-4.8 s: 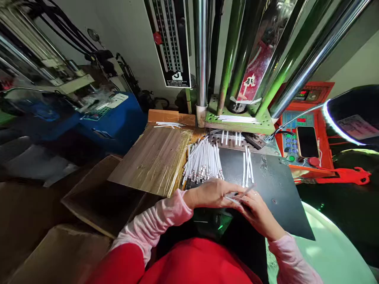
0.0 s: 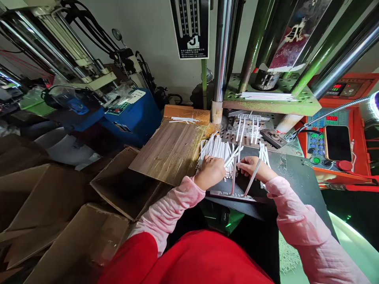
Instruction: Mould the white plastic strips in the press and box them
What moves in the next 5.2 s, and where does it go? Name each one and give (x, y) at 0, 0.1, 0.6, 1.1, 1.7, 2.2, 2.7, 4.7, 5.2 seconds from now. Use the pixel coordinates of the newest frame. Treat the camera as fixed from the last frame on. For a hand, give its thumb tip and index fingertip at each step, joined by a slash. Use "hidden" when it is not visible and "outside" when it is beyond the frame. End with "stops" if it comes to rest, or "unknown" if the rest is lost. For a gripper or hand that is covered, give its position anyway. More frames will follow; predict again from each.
slotted metal jig bar: (233, 196) (233, 196) (233, 196) (240, 196) (242, 193) (242, 190) (241, 186) (248, 119) (247, 119)
slotted metal jig bar: (248, 117) (248, 117) (248, 117) (248, 117) (248, 117) (252, 119) (255, 120) (250, 191) (250, 191)
bunch of white plastic strips: (248, 131) (248, 131) (248, 131) (248, 131) (248, 131) (250, 135) (252, 138) (247, 203) (247, 203)
white plastic strip: (253, 177) (253, 177) (253, 177) (253, 177) (259, 175) (260, 179) (252, 172) (256, 132) (255, 134)
white plastic strip: (234, 176) (234, 176) (234, 176) (234, 176) (234, 179) (233, 182) (238, 176) (241, 130) (240, 130)
white plastic strip: (239, 154) (243, 155) (254, 178) (252, 176) (252, 180) (251, 187) hidden (249, 131) (250, 132)
white plastic strip: (233, 156) (235, 157) (225, 164) (227, 177) (231, 176) (230, 175) (218, 171) (237, 130) (236, 130)
left hand: (221, 168)/(220, 170) (219, 166)/(218, 169) (222, 182)/(223, 185) (224, 189)/(225, 193) (226, 196)/(225, 193) (221, 192)/(222, 189) (217, 188)/(217, 186) (236, 125)/(245, 120) (235, 124)/(249, 118)
right hand: (237, 164)/(239, 169) (241, 165)/(244, 169) (252, 196)/(254, 200) (262, 183)/(255, 176) (268, 156)/(264, 152) unknown

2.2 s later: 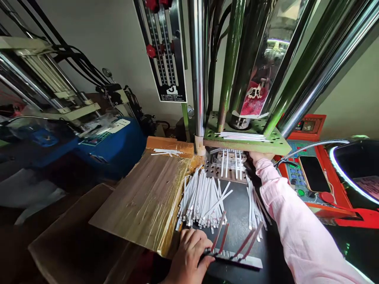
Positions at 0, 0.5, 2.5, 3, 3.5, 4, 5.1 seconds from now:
slotted metal jig bar: (235, 258) (231, 262) (232, 153) stops
slotted metal jig bar: (235, 156) (239, 158) (245, 249) (245, 249) (245, 249) (245, 249) (241, 251)
bunch of white plastic strips: (235, 172) (238, 177) (244, 259) (244, 259) (244, 259) (244, 259) outside
white plastic strip: (253, 241) (241, 235) (242, 167) (241, 169) (244, 168) stops
white plastic strip: (224, 238) (227, 234) (227, 165) (226, 165) (229, 166) stops
white plastic strip: (245, 243) hidden (235, 165) (236, 167) stops
white plastic strip: (219, 231) (204, 227) (223, 165) (222, 165) (225, 165) stops
left hand: (211, 253)/(211, 250) (203, 254)/(204, 249) (221, 158)/(230, 153) (220, 158)/(233, 151) (184, 265)/(195, 226) (174, 252)/(192, 226) (217, 249)/(220, 248)

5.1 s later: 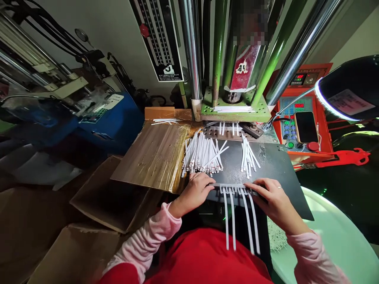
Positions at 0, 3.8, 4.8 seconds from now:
left hand: (213, 186)/(215, 185) (201, 171)/(204, 170) (219, 183)/(212, 179)
right hand: (251, 194)/(245, 184) (259, 176)/(258, 173) (241, 178)/(245, 178)

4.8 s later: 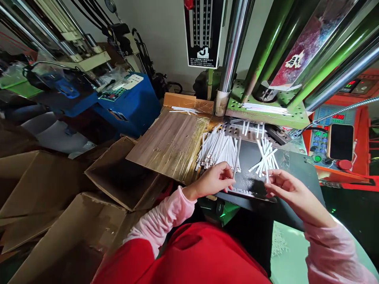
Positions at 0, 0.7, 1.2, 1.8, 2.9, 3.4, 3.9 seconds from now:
slotted metal jig bar: (252, 194) (252, 194) (252, 194) (252, 194) (252, 195) (248, 193) (247, 183)
white plastic strip: (237, 156) (250, 175) (245, 171) (245, 171) (244, 172) (239, 175) (245, 168)
white plastic strip: (263, 159) (270, 179) (264, 175) (264, 175) (274, 179) (268, 181) (273, 176)
white plastic strip: hidden hidden hidden (244, 152) (266, 176) (260, 178) (263, 173)
white plastic strip: hidden hidden hidden (240, 148) (236, 170) (232, 174) (224, 166)
left hand: (239, 184)/(231, 178) (243, 192)/(245, 191) (227, 163)/(235, 165) (227, 164)/(228, 168) (235, 192)/(233, 190) (228, 195)/(230, 189) (223, 181)/(225, 179)
right hand: (264, 184)/(267, 183) (256, 194)/(252, 193) (260, 165)/(257, 165) (248, 167)/(252, 173) (275, 186)/(272, 184) unknown

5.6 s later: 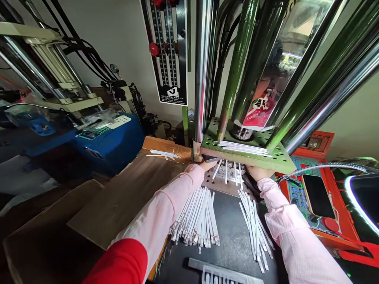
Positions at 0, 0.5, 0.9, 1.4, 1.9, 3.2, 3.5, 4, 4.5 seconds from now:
slotted metal jig bar: (226, 273) (226, 273) (226, 273) (226, 273) (226, 273) outside outside outside outside
white plastic strip: hidden outside outside outside outside (240, 258) (240, 273) (250, 193) hidden
white plastic strip: hidden outside outside outside outside (214, 252) hidden hidden hidden
white plastic strip: hidden outside outside outside outside (233, 260) hidden hidden hidden
white plastic strip: hidden (209, 283) (209, 283) (209, 283) (209, 283) (207, 250) hidden hidden hidden
white plastic strip: hidden (224, 179) (223, 179) (225, 193) stops
white plastic strip: hidden (238, 184) (238, 187) (241, 203) stops
white plastic strip: hidden (233, 183) (233, 185) (235, 200) stops
white plastic strip: hidden (217, 180) (218, 179) (220, 189) stops

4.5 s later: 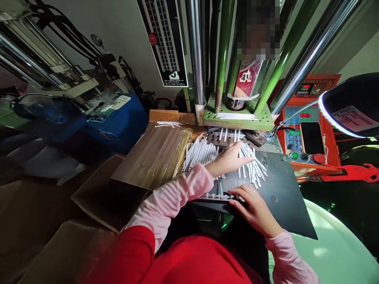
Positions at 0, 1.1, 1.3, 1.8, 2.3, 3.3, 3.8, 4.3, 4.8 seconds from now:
white plastic strip: hidden hidden hidden (216, 162) (219, 164) (213, 179) (216, 181) stops
white plastic strip: hidden hidden hidden (221, 163) (234, 163) (233, 184) (234, 180) stops
white plastic strip: hidden hidden hidden hidden (246, 167) (260, 173) (267, 176) (248, 179) (251, 176)
left hand: (254, 160)/(246, 149) (210, 178)/(221, 178) (208, 176)/(217, 179) (208, 176)/(215, 179) (226, 184)/(226, 185) (218, 195)/(219, 200) (216, 175)/(220, 177) (224, 171)/(222, 177) (220, 168)/(216, 168)
right hand: (231, 201)/(228, 194) (272, 195)/(271, 192) (224, 171)/(228, 174) (221, 175)/(230, 178) (224, 183)/(226, 183) (236, 195)/(239, 199) (241, 195)/(241, 195) (234, 196)/(233, 196) (239, 192)/(237, 197)

